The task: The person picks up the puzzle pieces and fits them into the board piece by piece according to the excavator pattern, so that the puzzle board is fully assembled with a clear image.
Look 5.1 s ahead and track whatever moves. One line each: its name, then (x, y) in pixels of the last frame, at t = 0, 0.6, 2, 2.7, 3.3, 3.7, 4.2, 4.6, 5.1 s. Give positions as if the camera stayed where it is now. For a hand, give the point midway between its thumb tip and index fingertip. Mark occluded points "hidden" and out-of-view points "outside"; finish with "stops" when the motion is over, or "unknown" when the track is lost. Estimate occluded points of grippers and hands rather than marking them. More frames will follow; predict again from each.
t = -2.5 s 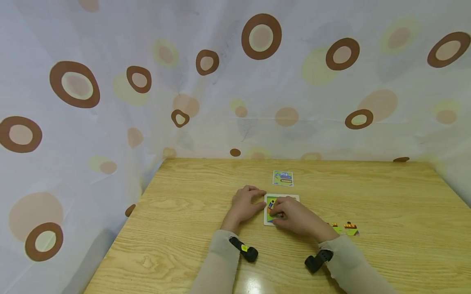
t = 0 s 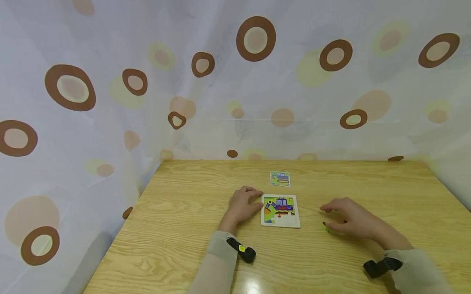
green puzzle piece with excavator track front: (327, 226) (329, 228) (307, 214) (291, 211) (282, 213) (277, 217) stops
right hand: (324, 215) (326, 223) (306, 211) (292, 210) (284, 212) (282, 216) stops

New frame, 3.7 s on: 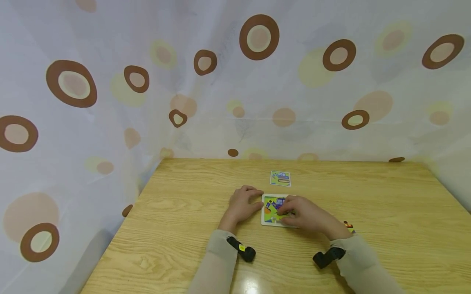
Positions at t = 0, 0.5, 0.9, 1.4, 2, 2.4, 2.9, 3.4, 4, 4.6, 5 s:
right hand: (282, 216) (281, 217) (280, 217) (281, 216) (281, 217) (281, 217) (281, 214) (288, 211) (311, 210) (333, 216) (339, 224)

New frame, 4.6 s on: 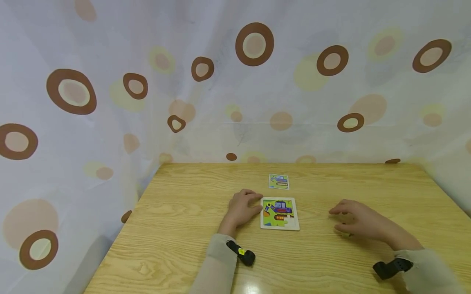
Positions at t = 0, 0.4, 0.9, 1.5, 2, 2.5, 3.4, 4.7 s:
green puzzle piece with excavator track rear: (346, 230) (346, 230) (346, 230) (346, 226) (344, 223) (343, 224) (305, 215) (290, 220)
right hand: (331, 217) (337, 225) (341, 227) (338, 224) (339, 220) (339, 221) (305, 212) (291, 219)

